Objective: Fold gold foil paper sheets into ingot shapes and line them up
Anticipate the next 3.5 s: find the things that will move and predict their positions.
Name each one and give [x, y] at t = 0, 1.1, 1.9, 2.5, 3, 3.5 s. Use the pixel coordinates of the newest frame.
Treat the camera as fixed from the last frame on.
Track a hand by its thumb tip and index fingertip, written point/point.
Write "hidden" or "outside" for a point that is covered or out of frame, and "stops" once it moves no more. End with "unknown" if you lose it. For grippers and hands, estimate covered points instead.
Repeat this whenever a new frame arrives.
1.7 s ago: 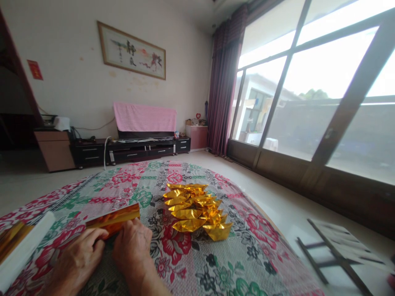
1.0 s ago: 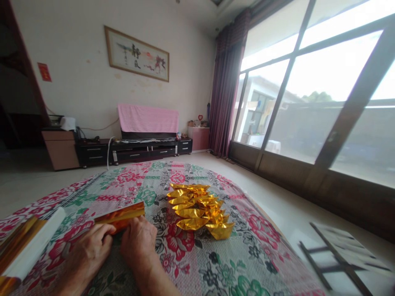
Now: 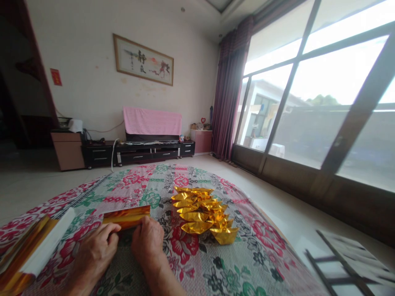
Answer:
gold foil paper sheet: [127, 219] [132, 218] [129, 223] [130, 226] [134, 229] [134, 229]
left hand: [114, 232]/[119, 229] [111, 229]/[114, 229] [113, 227]/[113, 211] [113, 226]/[114, 213] [116, 229]/[122, 224] [120, 228]/[123, 222]
right hand: [144, 228]/[140, 227] [150, 226]/[149, 218] [152, 224]/[148, 219] [152, 224]/[153, 208] stops

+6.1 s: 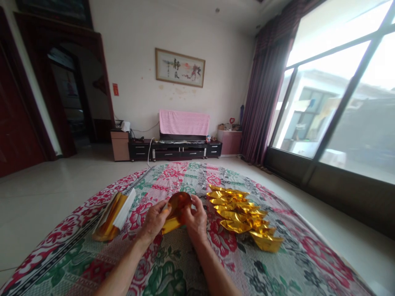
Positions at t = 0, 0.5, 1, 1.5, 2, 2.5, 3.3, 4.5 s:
left hand: [171, 207]/[175, 206] [169, 207]/[173, 202] [170, 215]/[175, 210] [169, 223]/[173, 222] [167, 214]/[171, 208] [167, 215]/[169, 197] [165, 216]/[166, 201] [166, 217]/[167, 210]
right hand: [188, 207]/[190, 197] [188, 209]/[187, 206] [193, 219]/[186, 212] [190, 222]/[184, 219] [190, 213]/[191, 222] [191, 211]/[189, 215] [191, 213]/[191, 210] [190, 214]/[188, 212]

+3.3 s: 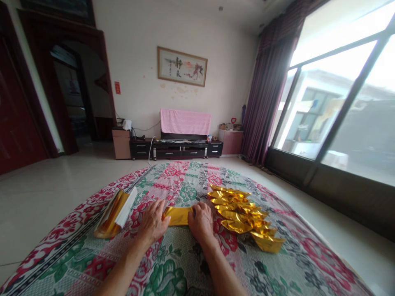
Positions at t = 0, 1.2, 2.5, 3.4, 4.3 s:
left hand: [166, 215]/[167, 200] [167, 216]/[168, 209] [167, 206]/[166, 205] [166, 204]/[167, 203] [166, 203]/[167, 205]
right hand: [192, 212]/[192, 209] [191, 213]/[188, 212] [189, 205]/[188, 197] [191, 203]/[188, 201] [191, 202]/[189, 201]

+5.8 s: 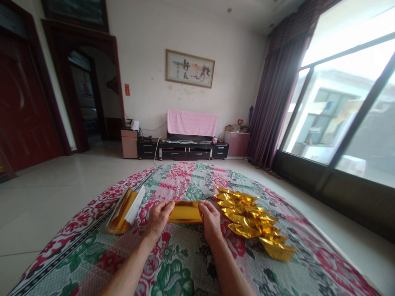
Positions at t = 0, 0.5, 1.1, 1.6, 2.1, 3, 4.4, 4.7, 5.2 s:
gold foil paper sheet: [186, 212] [186, 213] [186, 218] [185, 221] stops
right hand: [200, 204]/[200, 203] [200, 204]/[200, 204] [200, 211]/[197, 210] [201, 214]/[197, 216] [201, 215]/[198, 216] [201, 215]/[198, 217] [201, 215]/[199, 211] [198, 214]/[194, 216] [192, 218]/[194, 218]

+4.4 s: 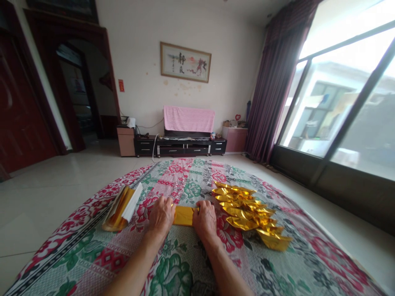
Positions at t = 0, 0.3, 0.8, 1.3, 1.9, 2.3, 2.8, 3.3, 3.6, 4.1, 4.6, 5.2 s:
left hand: [173, 204]/[172, 205] [174, 204]/[175, 204] [175, 205]/[174, 210] [180, 219]/[176, 209] [181, 220]/[176, 208] [182, 221]/[176, 208] [174, 220]/[174, 208] [159, 218]/[168, 203] [165, 210]/[169, 207] [169, 214]/[170, 214] [171, 212]/[175, 207] [170, 203]/[168, 202]
right hand: [199, 210]/[197, 206] [196, 209]/[192, 211] [190, 213]/[192, 213] [188, 221]/[192, 216] [200, 221]/[191, 217] [192, 224]/[192, 217] [192, 225]/[192, 217] [193, 225]/[192, 217] [192, 219]/[193, 219] [196, 219]/[194, 209] [193, 220]/[190, 209] [196, 213]/[191, 204]

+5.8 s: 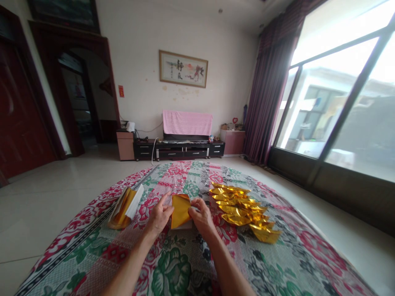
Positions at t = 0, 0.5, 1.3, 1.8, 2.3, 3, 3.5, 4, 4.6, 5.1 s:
left hand: [173, 206]/[170, 194] [173, 211]/[180, 207] [178, 209]/[181, 206] [179, 210]/[183, 206] [176, 207]/[178, 205] [176, 206]/[174, 194] [176, 206]/[174, 195] [176, 206]/[175, 196] [176, 207]/[176, 197] [175, 206]/[177, 205]
right hand: [190, 209]/[192, 204] [191, 212]/[187, 202] [191, 212]/[183, 203] [190, 205]/[186, 207] [187, 208]/[185, 211] [187, 207]/[188, 206] [188, 207]/[189, 201] stops

